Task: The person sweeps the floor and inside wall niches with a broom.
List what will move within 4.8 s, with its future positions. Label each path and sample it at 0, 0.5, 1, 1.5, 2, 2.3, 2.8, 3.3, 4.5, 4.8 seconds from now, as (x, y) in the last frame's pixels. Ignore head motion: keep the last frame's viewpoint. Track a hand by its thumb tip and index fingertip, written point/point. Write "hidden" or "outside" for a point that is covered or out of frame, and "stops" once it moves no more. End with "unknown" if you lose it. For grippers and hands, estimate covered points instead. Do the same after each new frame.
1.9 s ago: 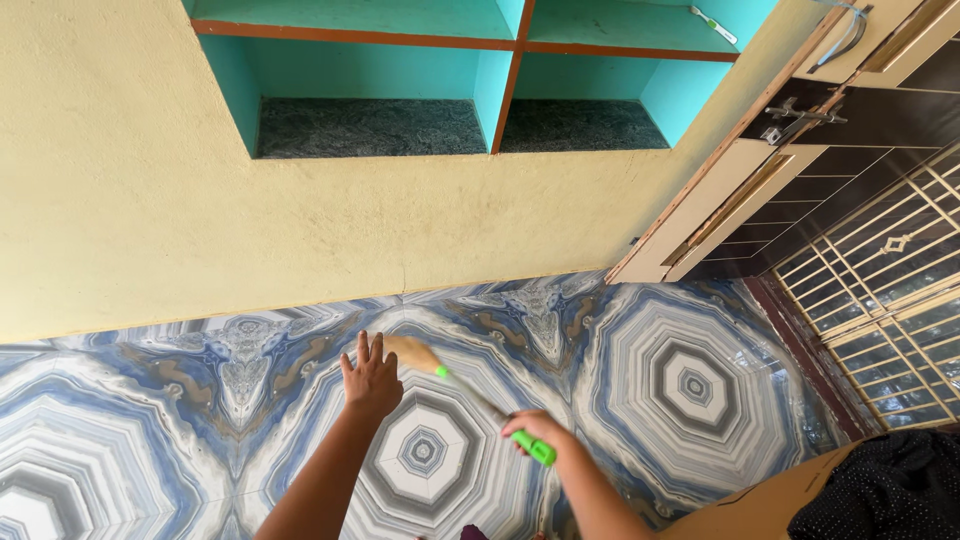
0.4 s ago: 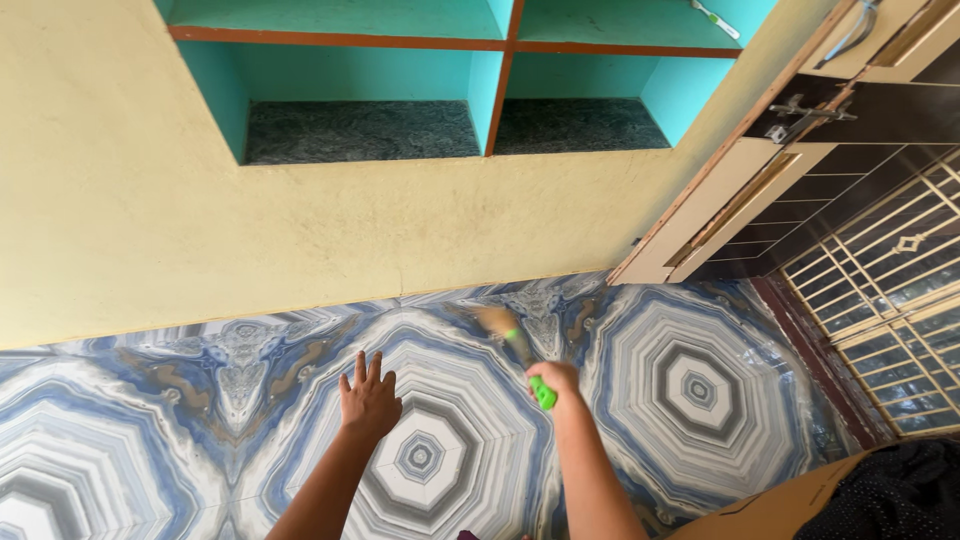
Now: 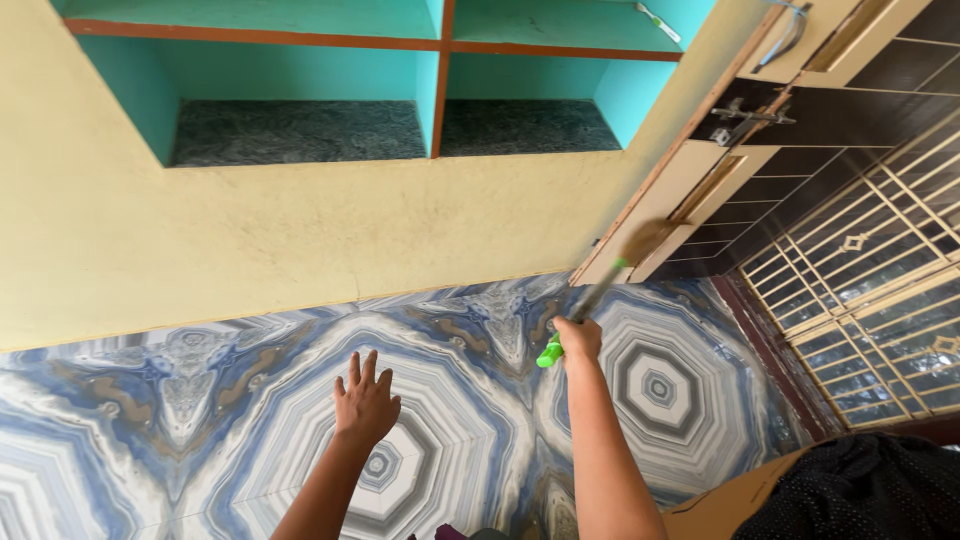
grass broom with green and silver handle: (615, 270) (426, 302) (572, 297) (463, 310) (462, 316) (587, 344) (423, 380) (440, 334) (483, 385) (377, 417)
left hand: (397, 400)/(388, 374) (430, 400)/(419, 374) (448, 417)/(436, 395) (438, 425)/(425, 404) (416, 420)/(404, 396) (410, 419)/(399, 395) (367, 417)/(357, 391) (339, 402)/(333, 380) (295, 371)/(301, 352) (300, 375)/(307, 352)
right hand: (553, 317)/(559, 321) (478, 351)/(477, 357) (562, 328)/(565, 331) (493, 366)/(488, 353) (516, 366)/(516, 346) (576, 385)/(588, 380) (437, 424)/(444, 423) (457, 398)/(459, 398) (451, 428)/(466, 428) (388, 457)/(393, 461)

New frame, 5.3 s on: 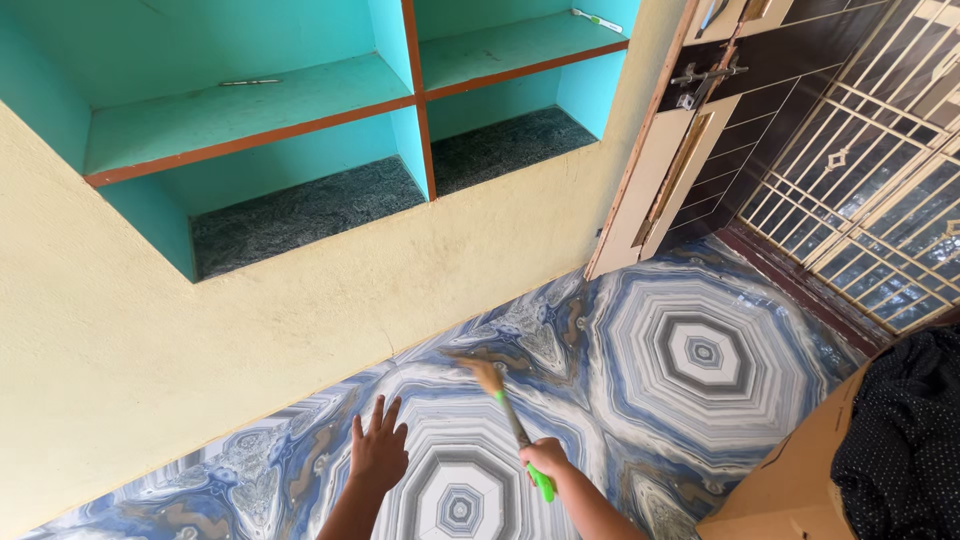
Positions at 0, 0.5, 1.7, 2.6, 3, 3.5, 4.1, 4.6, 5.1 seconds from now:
grass broom with green and silver handle: (502, 401) (545, 421) (525, 422) (491, 431) (573, 352) (493, 437) (608, 396) (537, 400) (605, 364)
left hand: (398, 449)/(401, 433) (382, 446)/(382, 434) (387, 447)/(389, 437) (391, 444)/(393, 434) (403, 434)/(406, 421) (424, 427)/(425, 413) (473, 421)/(471, 404) (492, 419)/(488, 400) (503, 417)/(495, 398)
right hand: (516, 457)/(523, 460) (528, 458)/(533, 461) (515, 464)/(520, 466) (507, 465)/(513, 470) (557, 426)/(571, 421) (536, 486)/(543, 482) (602, 440)/(611, 440) (564, 442)/(569, 443) (623, 412)/(624, 417)

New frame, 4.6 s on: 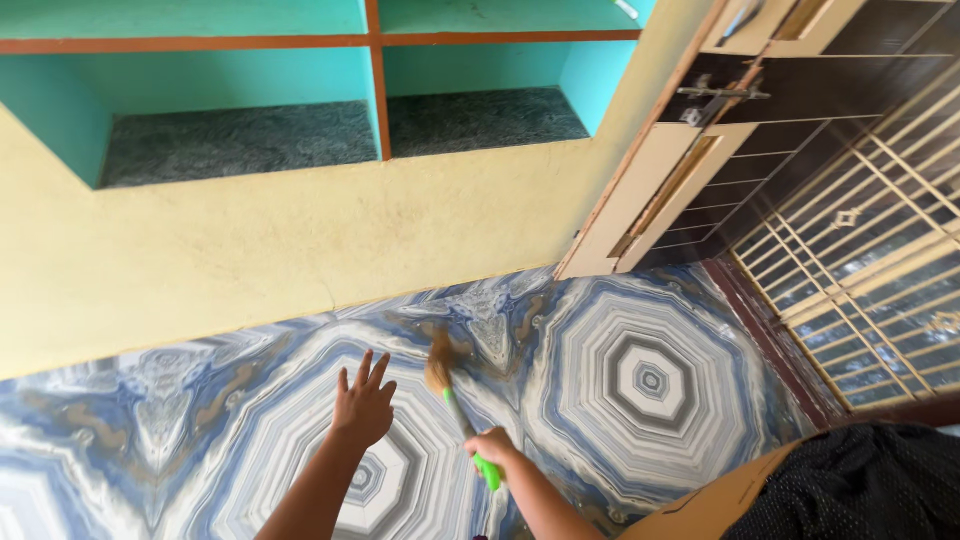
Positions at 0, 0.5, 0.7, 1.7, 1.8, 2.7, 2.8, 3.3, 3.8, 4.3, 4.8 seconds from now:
grass broom with green and silver handle: (450, 399) (535, 378) (514, 421) (517, 428) (476, 446) (530, 445) (476, 480) (428, 449) outside outside outside
left hand: (388, 409)/(391, 388) (401, 410)/(401, 388) (413, 408)/(411, 385) (419, 415)/(412, 390) (419, 416)/(413, 391) (392, 455)/(389, 428) (381, 460)/(380, 432) (362, 484)/(365, 455) (402, 539)/(404, 503) outside outside
right hand: (464, 449)/(469, 451) (537, 433)/(537, 437) (515, 458)/(518, 460) (490, 473)/(493, 469) (472, 489)/(476, 489) (513, 513)/(527, 492) outside/(486, 537) outside/(478, 530) outside outside outside

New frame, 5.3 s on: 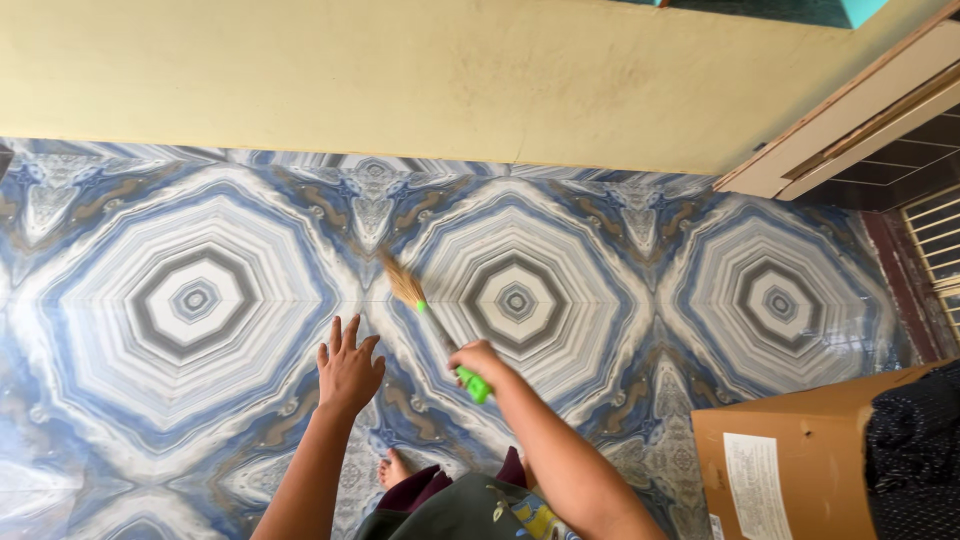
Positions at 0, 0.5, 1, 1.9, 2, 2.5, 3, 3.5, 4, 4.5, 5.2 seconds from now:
grass broom with green and silver handle: (425, 310) (513, 300) (364, 318) (438, 263) (391, 263) (375, 214) (505, 214) (250, 196) (228, 216) (259, 237) (384, 180)
left hand: (381, 362)/(377, 341) (326, 331)/(326, 311) (328, 317)/(328, 297) (315, 272)/(316, 256) (321, 257)/(322, 241) (311, 216)/(313, 203) (262, 214)/(267, 201) (168, 220)/(172, 209) (64, 173)/(145, 137) outside (195, 180)/(194, 149)
right hand: (446, 365)/(452, 365) (490, 356)/(499, 360) (392, 371)/(401, 368) (424, 312)/(432, 312) (399, 314)/(405, 309) (432, 259)/(433, 259) (474, 246)/(493, 250) (276, 254)/(286, 242) (292, 254)/(295, 242) (318, 269)/(323, 269) (425, 220)/(426, 230)

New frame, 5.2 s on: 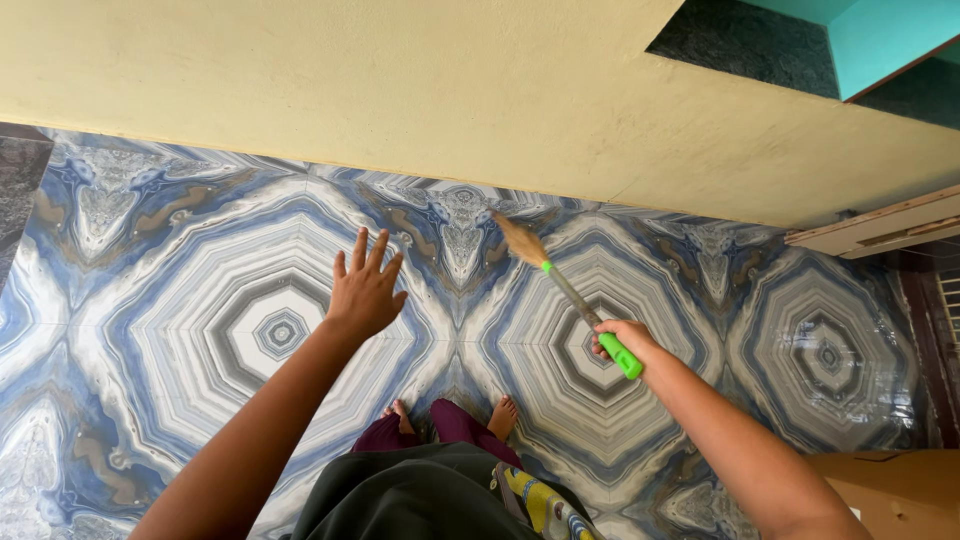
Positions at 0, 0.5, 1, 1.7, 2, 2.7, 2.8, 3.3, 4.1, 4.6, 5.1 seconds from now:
grass broom with green and silver handle: (550, 272) (485, 331) (372, 291) (636, 470) (446, 470) (544, 409) (569, 430) (374, 439) (538, 419) (421, 429) (570, 418)
left hand: (404, 295)/(398, 254) (419, 311)/(412, 279) (450, 345)/(443, 309) (486, 447)/(484, 408) (467, 478)/(466, 438) (368, 467)/(363, 428) (352, 460)/(349, 421) (315, 425)/(314, 379) (328, 396)/(334, 356) (378, 393)/(388, 355) (433, 380)/(443, 341)
right hand: (600, 326)/(598, 335) (486, 388)/(495, 386) (477, 392)/(468, 359) (626, 521)/(628, 524) outside (543, 494)/(548, 492) (543, 498)/(548, 498) (385, 512)/(394, 499) (498, 498)/(503, 494) (425, 503)/(428, 503) (538, 509)/(540, 494)

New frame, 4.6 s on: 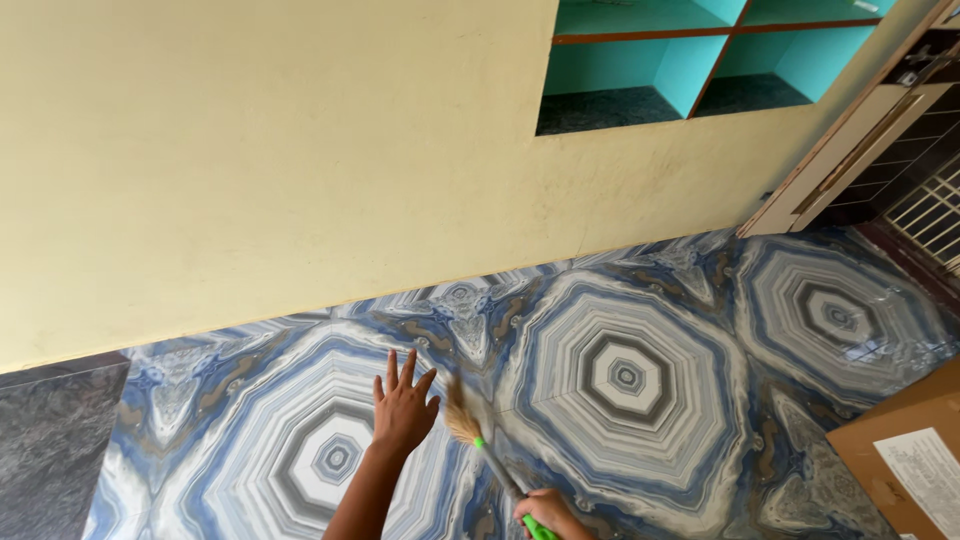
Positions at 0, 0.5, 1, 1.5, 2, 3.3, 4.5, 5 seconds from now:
grass broom with green and silver handle: (483, 449) (600, 394) (585, 478) (581, 411) (694, 500) (675, 179) (678, 176) (631, 181)
left hand: (438, 400)/(435, 371) (474, 370)/(471, 340) (497, 395)/(491, 364) (571, 419)/(570, 387) (650, 412)/(651, 385) (684, 232)/(678, 235) (624, 212)/(614, 213) (635, 211)/(625, 215)
right hand: (512, 511)/(515, 513) (610, 482)/(608, 473) (589, 537)/(591, 532) (636, 539)/(629, 507) outside (670, 313)/(677, 305) (730, 246)/(731, 237) (714, 242)/(711, 225)

